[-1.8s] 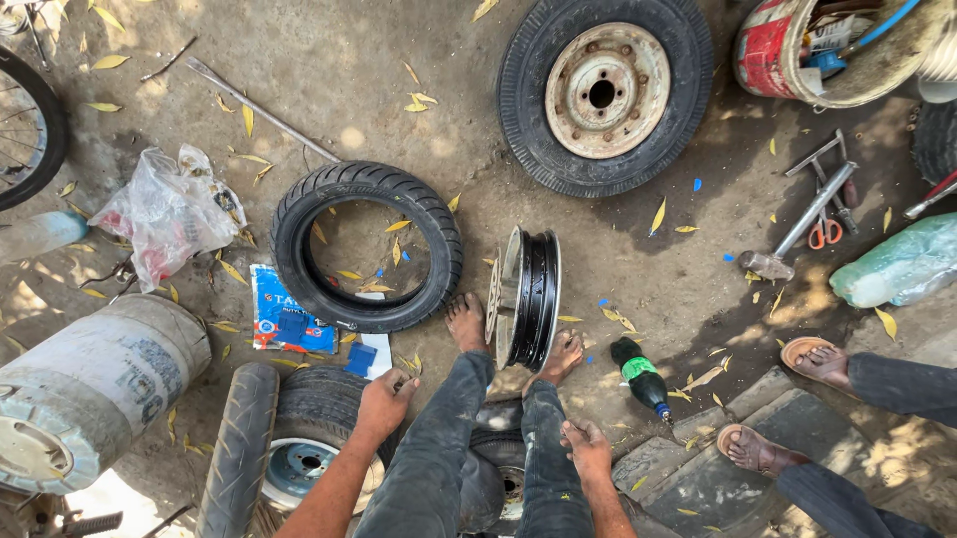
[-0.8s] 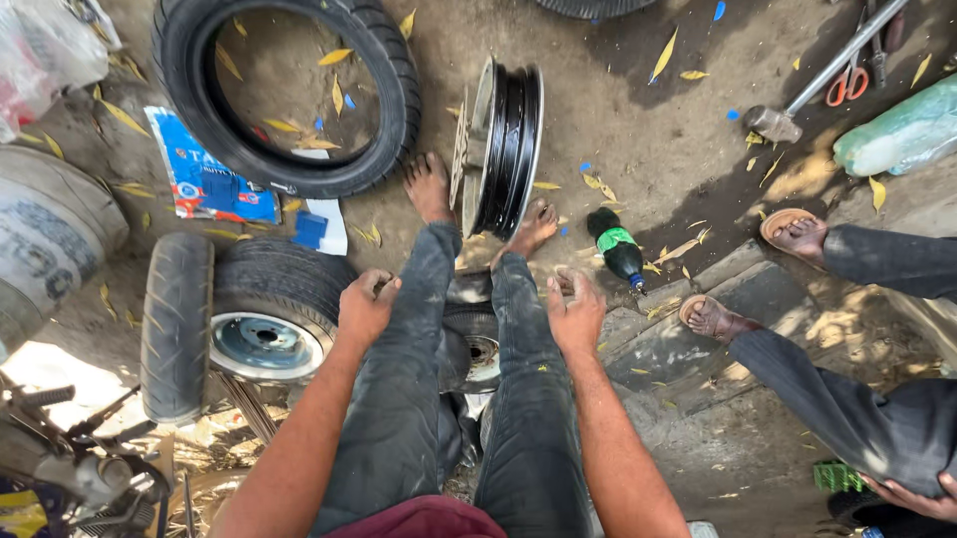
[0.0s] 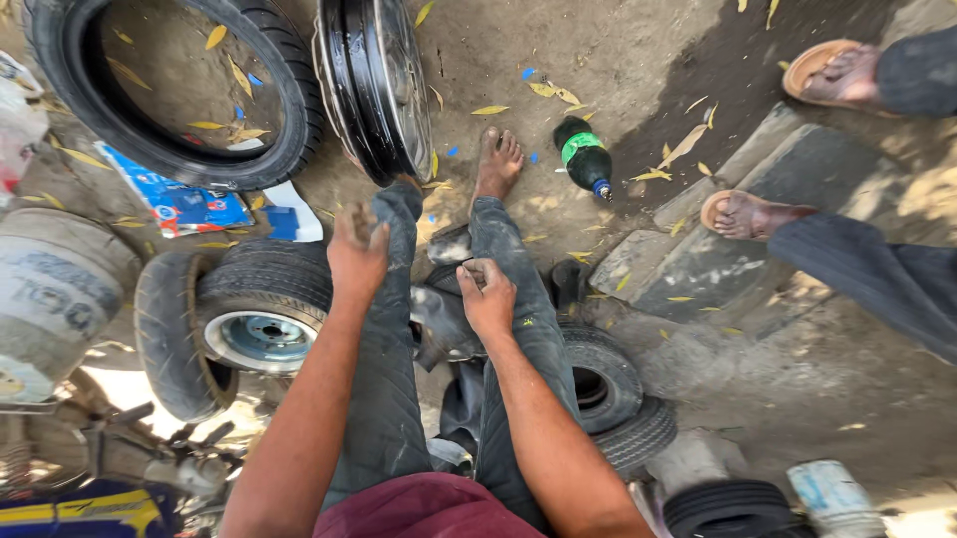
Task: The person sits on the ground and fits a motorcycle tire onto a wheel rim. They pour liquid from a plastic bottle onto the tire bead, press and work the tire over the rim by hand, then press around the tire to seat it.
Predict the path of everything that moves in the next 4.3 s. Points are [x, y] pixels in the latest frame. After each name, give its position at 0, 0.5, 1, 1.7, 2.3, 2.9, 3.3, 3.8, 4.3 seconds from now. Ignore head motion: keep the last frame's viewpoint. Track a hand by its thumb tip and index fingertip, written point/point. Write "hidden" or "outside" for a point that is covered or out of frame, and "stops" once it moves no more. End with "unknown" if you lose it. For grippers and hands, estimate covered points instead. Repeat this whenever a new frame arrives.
motorcycle wheel rim with brake disc: [374, 82] [377, 82] [375, 107] [380, 127] [381, 106] [398, 102] [401, 106] [399, 115] [430, 111]
plastic bottle with green label: [583, 157] [583, 157] [583, 157] [583, 157] [562, 156] [431, 215] [448, 288] [518, 250] [545, 259]
left hand: [386, 222]/[361, 203] [416, 120]/[316, 101] [324, 99]/[360, 91] [316, 137]/[355, 136] [310, 149]/[344, 154] [337, 155]/[346, 163] [365, 135]/[349, 122] [370, 108]/[355, 125] [420, 106]/[392, 88]
right hand: [462, 267]/[468, 265] [463, 278]/[466, 276] [467, 290]/[468, 289] [562, 172]/[613, 159] [542, 188]/[547, 145] [444, 201]/[429, 200] [455, 280]/[452, 263] [500, 278]/[527, 240] [523, 282]/[567, 247]

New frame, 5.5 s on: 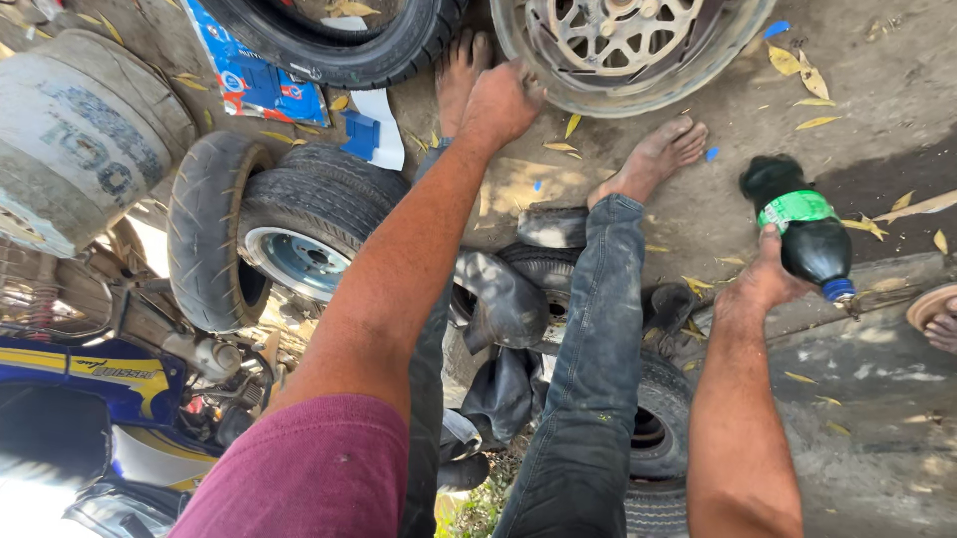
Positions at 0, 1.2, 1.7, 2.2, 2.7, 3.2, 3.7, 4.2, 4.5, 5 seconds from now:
black motorcycle tire: [329, 22] [347, 6] outside [613, 3] [629, 3] stops
plastic bottle with green label: [800, 227] [791, 227] [791, 227] [791, 227] [791, 227] [879, 171] [655, 47] outside [749, 6] [585, 210]
left hand: [555, 84]/[538, 72] [465, 49]/[443, 2] outside [418, 42]/[471, 40] [536, 236]/[533, 227] [542, 219]/[539, 216] [560, 204]/[554, 199] [565, 190]/[550, 157] [571, 188]/[551, 155] [489, 136]/[509, 142]
right hand: [770, 223]/[821, 233] [518, 250]/[521, 248] [522, 247]/[517, 247] [504, 257]/[504, 258] [698, 264]/[727, 285] [869, 156]/[938, 166] [673, 45]/[670, 4] [612, 4]/outside outside [613, 207]/[618, 195]

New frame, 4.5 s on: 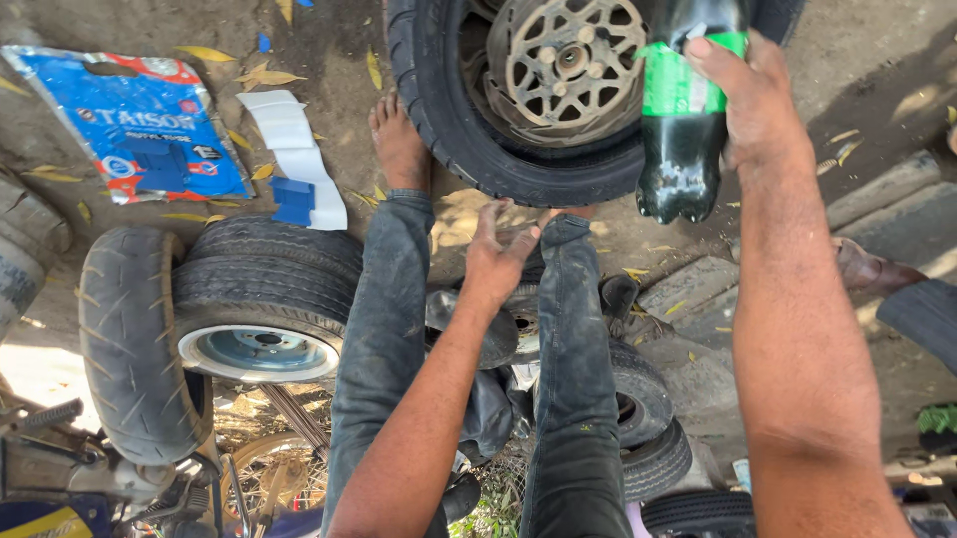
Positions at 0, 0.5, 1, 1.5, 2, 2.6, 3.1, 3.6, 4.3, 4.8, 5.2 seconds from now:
black motorcycle tire: [583, 63] [583, 63] [583, 63] [583, 63] [583, 63] [583, 63] [583, 63] [583, 63] [573, 86] [577, 73] [538, 75]
plastic bottle with green label: [691, 87] [566, 257] [511, 101] [577, 273] [758, 241] [813, 145] [804, 127] stops
left hand: [535, 229]/[506, 198] [446, 193]/[460, 191] [407, 185]/[441, 172] [397, 191]/[441, 175] [402, 190]/[431, 176] [409, 183]/[423, 173] [411, 181]/[426, 170] [408, 185]/[430, 173] [402, 187]/[435, 173] [423, 185]/[439, 166] [386, 188]/[405, 164]
right hand: [695, 53]/[690, 41] [576, 239]/[571, 223] [515, 71]/[513, 62] [549, 258]/[552, 241] [723, 230]/[752, 217] [764, 147]/[832, 136] [744, 156]/[773, 170] [618, 197]/[662, 135] [536, 205]/[534, 146] [572, 221]/[585, 165] [450, 196]/[470, 146]

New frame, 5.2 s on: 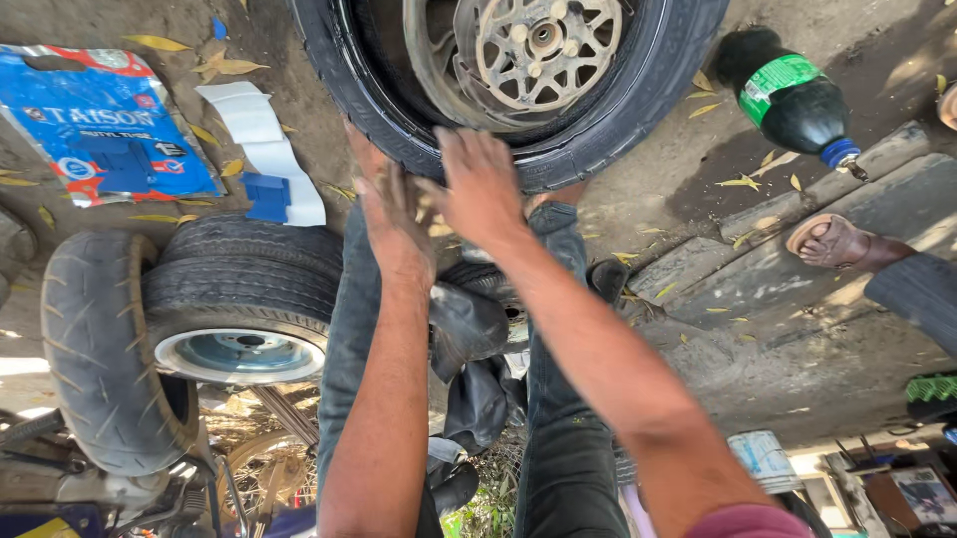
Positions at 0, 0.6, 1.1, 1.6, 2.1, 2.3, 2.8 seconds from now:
black motorcycle tire: [508, 54] [506, 58] [505, 45] [504, 51] [520, 5] [456, 42] [439, 6]
left hand: [357, 180]/[379, 154] [359, 191]/[398, 164] [383, 181]/[416, 168] [374, 183]/[398, 161] [437, 178]/[411, 143] [403, 131]/[398, 135] [346, 137]/[335, 159]
right hand: [427, 185]/[445, 132] [431, 187]/[420, 133] [539, 201]/[531, 138] [446, 193]/[457, 131] [543, 195]/[575, 122] [524, 187]/[548, 120] [431, 151]/[408, 87]

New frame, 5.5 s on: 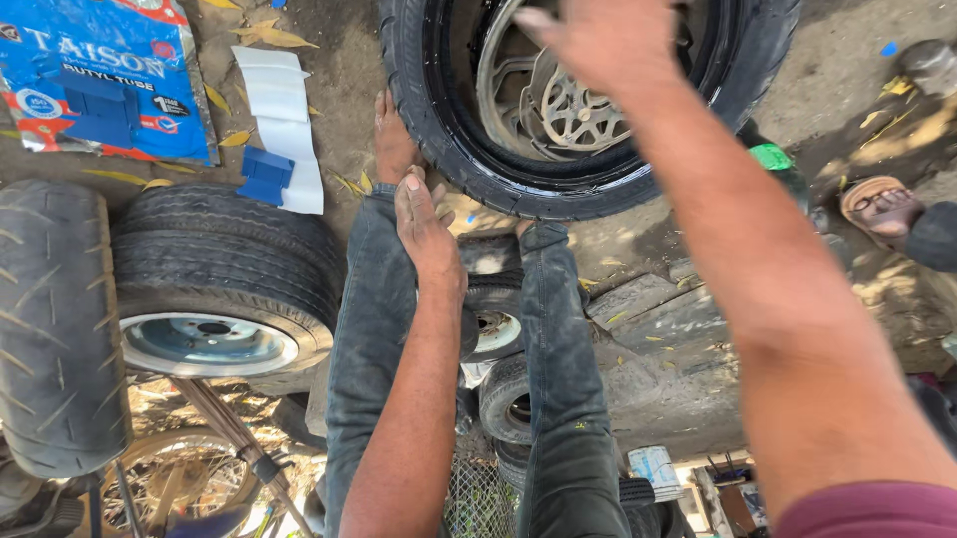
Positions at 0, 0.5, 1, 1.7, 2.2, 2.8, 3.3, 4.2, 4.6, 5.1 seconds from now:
black motorcycle tire: [586, 67] hidden hidden [565, 101] [581, 101] [583, 96] [583, 97] [508, 139] [632, 84] [614, 81]
left hand: [412, 182]/[416, 168] [411, 182]/[417, 168] [412, 181]/[417, 168] [404, 179]/[405, 168] [383, 182]/[395, 163] [388, 177]/[394, 166] [395, 165]/[396, 156] [417, 158]/[447, 138] [442, 140]/[435, 99] [467, 171]/[425, 141]

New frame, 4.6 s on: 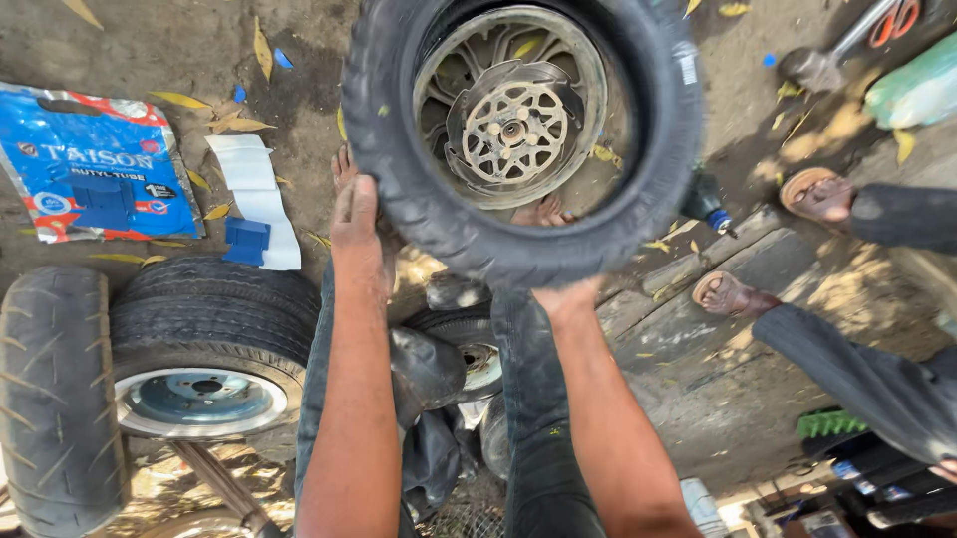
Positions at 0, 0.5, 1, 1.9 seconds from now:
black motorcycle tire: [523, 120] [509, 119] [509, 138] [509, 138]
left hand: [366, 183]/[365, 153] [405, 209]/[371, 190] [366, 212]/[371, 202] [385, 216]/[375, 209]
right hand: [597, 221]/[572, 219] [555, 257]/[512, 253] [451, 289]/[439, 293] [449, 289]/[438, 294]

